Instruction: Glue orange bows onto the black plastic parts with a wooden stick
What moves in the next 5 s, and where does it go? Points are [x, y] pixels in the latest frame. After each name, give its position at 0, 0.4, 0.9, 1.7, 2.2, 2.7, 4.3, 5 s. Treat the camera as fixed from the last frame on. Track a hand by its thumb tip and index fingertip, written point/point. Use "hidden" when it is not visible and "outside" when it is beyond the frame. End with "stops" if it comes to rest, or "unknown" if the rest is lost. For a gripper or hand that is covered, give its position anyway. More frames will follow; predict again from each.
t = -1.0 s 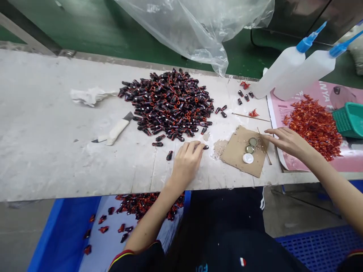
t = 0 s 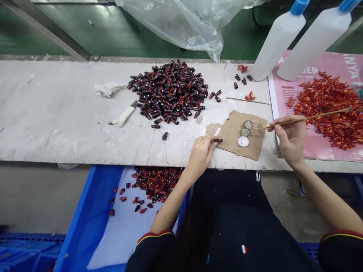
white glue bottle with blue nozzle: [276, 44] [276, 44] [269, 60] [256, 90] [248, 98] [273, 90] [305, 91] [302, 102]
wooden glue stick: [306, 119] [263, 131] [258, 134] stops
black plastic part: [218, 141] [209, 137] [204, 129] stops
left hand: [216, 143]/[220, 141] [207, 139]/[210, 137] [196, 130]/[199, 123] [236, 74]/[256, 76] [255, 84]/[240, 78] [283, 82]/[279, 54] [316, 103]/[287, 69] [304, 101]/[289, 89]
right hand: [274, 127]/[278, 125] [266, 128]/[258, 128] unknown

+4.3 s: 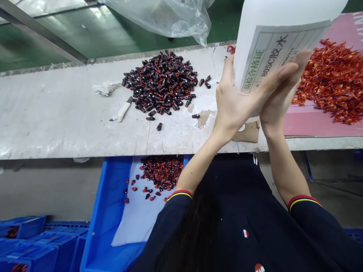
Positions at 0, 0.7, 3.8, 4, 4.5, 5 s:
white glue bottle with blue nozzle: [275, 49] [273, 60] [271, 61] hidden hidden hidden
left hand: [289, 62]/[257, 28] [280, 65]/[264, 53] unknown
right hand: [286, 55]/[245, 74] [310, 57]/[259, 75] [299, 55]/outside unknown

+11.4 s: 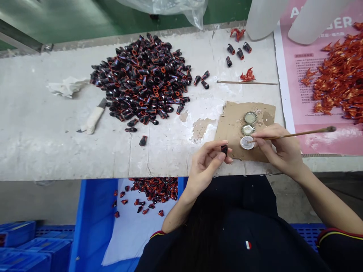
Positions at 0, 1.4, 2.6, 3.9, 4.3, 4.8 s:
wooden glue stick: [294, 134] [274, 129] [270, 133] [331, 114] [324, 128] [284, 172]
black plastic part: [224, 150] [236, 150] [235, 149] [233, 148] [236, 148] [246, 148]
orange bow: hidden hidden hidden [298, 116] [301, 113] [250, 151]
left hand: [226, 154]/[228, 144] [246, 159]/[240, 144] [243, 158]/[240, 142] [242, 157]/[238, 144] [246, 157]/[241, 143] [248, 154]/[256, 143]
right hand: [256, 141]/[249, 138] [257, 133]/[264, 135] [253, 139]/[262, 140] [313, 115]/[309, 109] [300, 119]/[296, 120] [251, 154]/[256, 161]

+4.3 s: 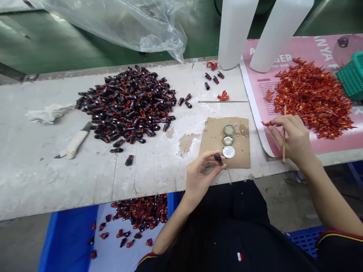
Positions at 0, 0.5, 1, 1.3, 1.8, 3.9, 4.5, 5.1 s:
wooden glue stick: [284, 134] [258, 174] [250, 177] [249, 178] [247, 178] hidden [266, 149] [266, 143]
black plastic part: [218, 158] [226, 157] [224, 161] [226, 161] [221, 165] [139, 166] stops
black plastic part: [129, 160] [129, 160] [129, 160] [129, 160] [129, 160] [113, 158] [197, 164] [212, 158]
orange bow: [267, 123] [230, 159] [228, 160] [228, 163] [225, 165] [135, 169] stops
left hand: [227, 165]/[222, 153] [228, 162]/[231, 152] [232, 165]/[229, 154] [231, 166]/[231, 155] [229, 170]/[228, 160] [124, 159]/[127, 153] [208, 164]/[206, 157] [217, 162]/[218, 152]
right hand: [267, 128]/[265, 129] [229, 162]/[235, 167] [230, 163]/[229, 166] [229, 164]/[229, 167] [225, 166]/[227, 166] unknown

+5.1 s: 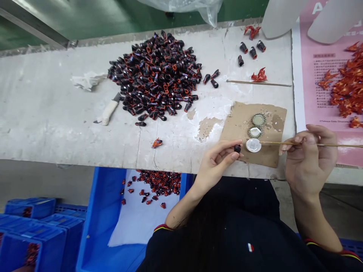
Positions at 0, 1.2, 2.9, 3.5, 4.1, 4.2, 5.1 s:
wooden glue stick: [312, 144] [293, 151] outside outside [323, 145] [326, 147] [287, 182]
black plastic part: [237, 149] [243, 154] [243, 155] [245, 156] [250, 154] [249, 153] [256, 151]
orange bow: [356, 122] [356, 122] [356, 122] [357, 122] [299, 134] [295, 137] [258, 158]
left hand: [240, 154]/[244, 143] [252, 165]/[249, 149] [250, 166]/[245, 148] [252, 165]/[248, 149] [255, 162]/[255, 146] [254, 161]/[253, 146] [253, 153]/[264, 144]
right hand: [304, 137]/[308, 128] [281, 144]/[284, 140] outside/[348, 125] [348, 125]/[352, 130] [307, 139]/[299, 130] [310, 140]/[302, 129] [258, 163]/[259, 166]

